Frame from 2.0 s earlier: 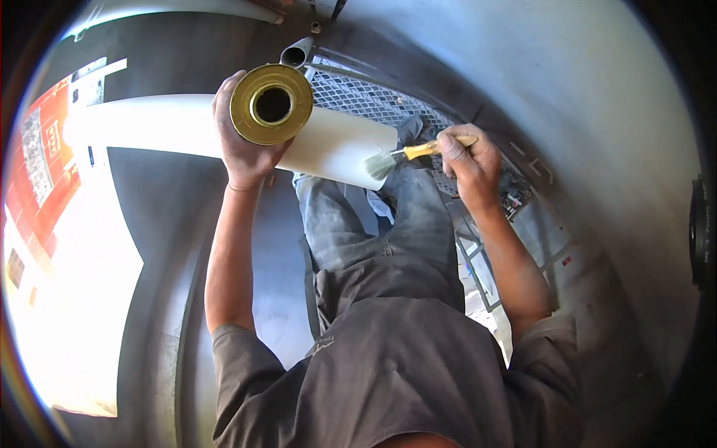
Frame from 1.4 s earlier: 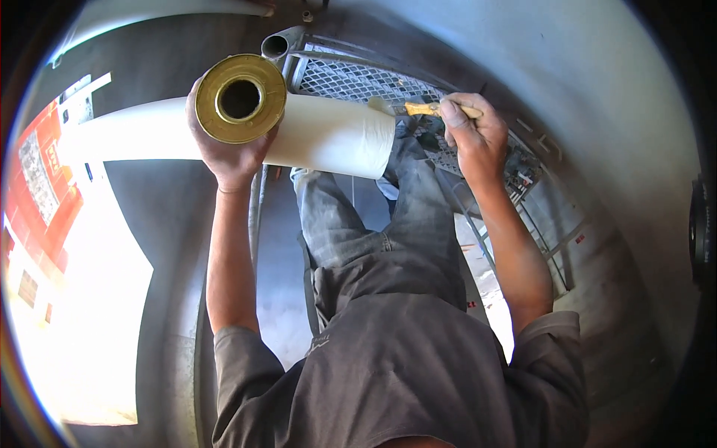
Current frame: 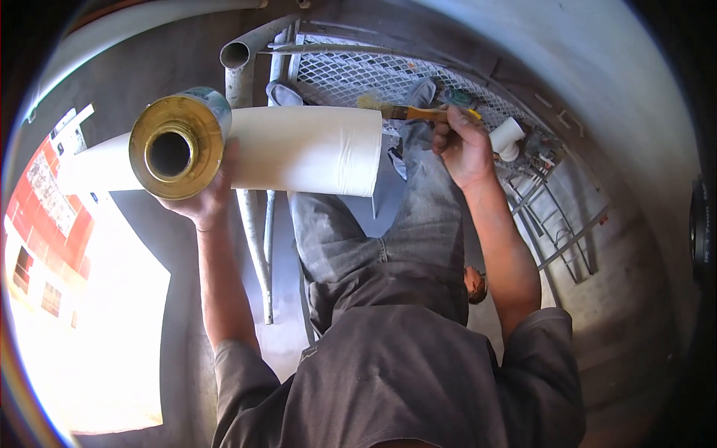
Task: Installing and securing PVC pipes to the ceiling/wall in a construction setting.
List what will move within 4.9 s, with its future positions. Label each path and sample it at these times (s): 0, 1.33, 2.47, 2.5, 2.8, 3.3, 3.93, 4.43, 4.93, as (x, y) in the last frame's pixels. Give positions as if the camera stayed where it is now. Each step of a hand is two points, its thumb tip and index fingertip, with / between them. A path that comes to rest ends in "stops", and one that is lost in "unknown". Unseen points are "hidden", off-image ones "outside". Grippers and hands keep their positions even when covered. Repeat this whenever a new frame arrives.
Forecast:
glue can with gold top: (179, 142) (180, 139) (212, 132) (219, 132) (289, 139) (430, 191) (483, 158) (493, 124) (505, 115)
brush with wooden handle: (417, 113) (398, 178) (487, 99) (505, 115) (386, 308) (481, 214) (514, 170) (505, 133) hidden
left hand: (231, 144)/(165, 131) (234, 141)/(162, 126) (255, 152)/(164, 114) (262, 153)/(167, 109) (314, 162)/(199, 104) (438, 223)/(428, 138) (459, 200)/(466, 163) (371, 223)/(363, 207) (367, 237)/(360, 228)
right hand: (454, 109)/(444, 112) (425, 174)/(417, 183) (575, 130)/(553, 107) (621, 156)/(597, 119) (449, 311)/(468, 316) (463, 284)/(539, 160) (486, 170)/(502, 155) (489, 121)/(498, 131) (492, 126)/(494, 125)

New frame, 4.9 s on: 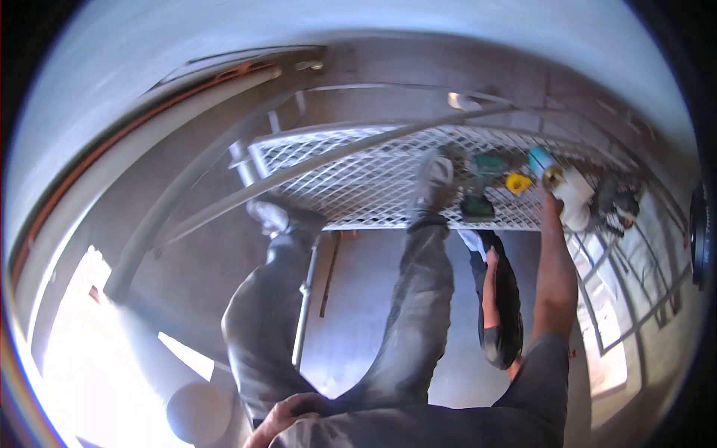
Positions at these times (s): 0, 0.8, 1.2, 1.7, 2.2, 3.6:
glue can with gold top: (544, 167) hidden hidden (515, 200) (515, 200) hidden
large white PVC pipe: (151, 361) (151, 361) (128, 338) (104, 429) hidden hidden
left hand: (314, 416)/(316, 399) (128, 335)/(145, 308) (119, 333)/(126, 302) (125, 434)/(110, 397) unknown
right hand: (531, 190)/(534, 184) (94, 344)/(94, 274) (116, 348)/(126, 302) outside/(94, 412) unknown

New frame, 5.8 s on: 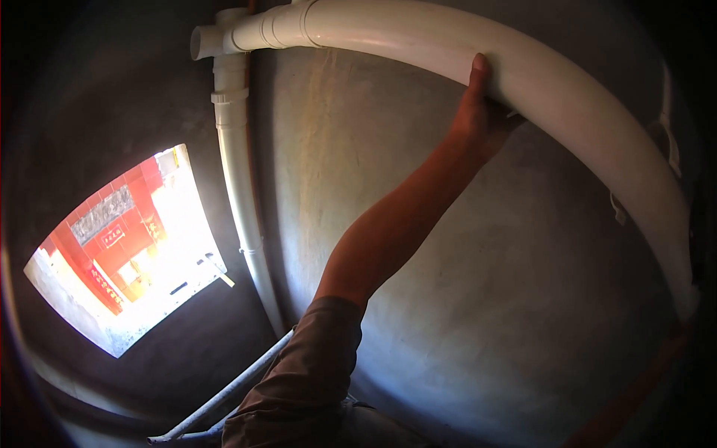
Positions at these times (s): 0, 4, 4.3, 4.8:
large white PVC pipe: (532, 81) (533, 81) (567, 94) (599, 106)
left hand: (473, 58)/(502, 60) (413, 50)/(432, 52) (584, 174)/(614, 145) (628, 166)/(678, 165)

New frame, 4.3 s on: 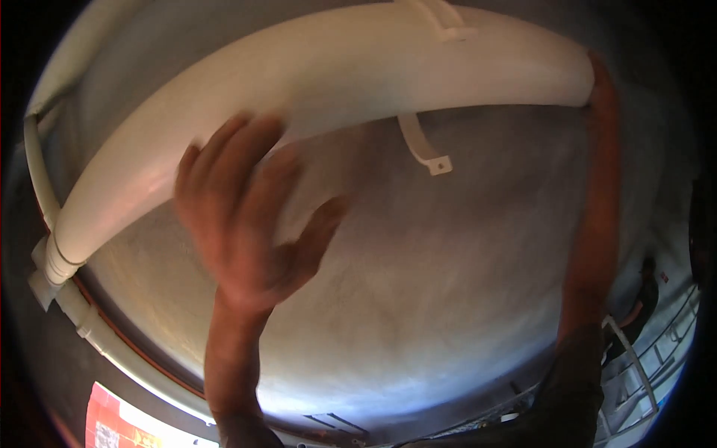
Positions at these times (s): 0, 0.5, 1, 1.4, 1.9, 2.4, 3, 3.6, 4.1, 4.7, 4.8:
large white PVC pipe: (303, 81) (308, 72) (380, 59) (321, 68) (335, 65) (333, 65) (377, 49) (370, 61) (341, 61) (391, 54) (391, 56)
white pipe hanger clamp: (431, 73) (431, 73) (431, 73) (411, 100) (429, 79) (429, 56) (429, 49) (430, 50) (434, 53) (435, 56) (430, 57)
left hand: (324, 195)/(294, 141) (390, 103)/(460, 21) (443, 83)/(468, 25) (389, 105)/(471, 43) (393, 111)/(454, 23) (410, 77)/(435, 11) (403, 64)/(420, 29) (409, 59)/(415, 24) (417, 54)/(427, 25) stops
right hand: (590, 55)/(584, 50) (580, 53)/(571, 50) (578, 120)/(574, 117) (435, 152)/(423, 161) (461, 104)/(453, 85) (476, 71)/(475, 52) (508, 78)/(510, 65) (565, 88)/(551, 73) (573, 90)/(563, 77) (593, 210)/(592, 179) (518, 400)/(509, 401)

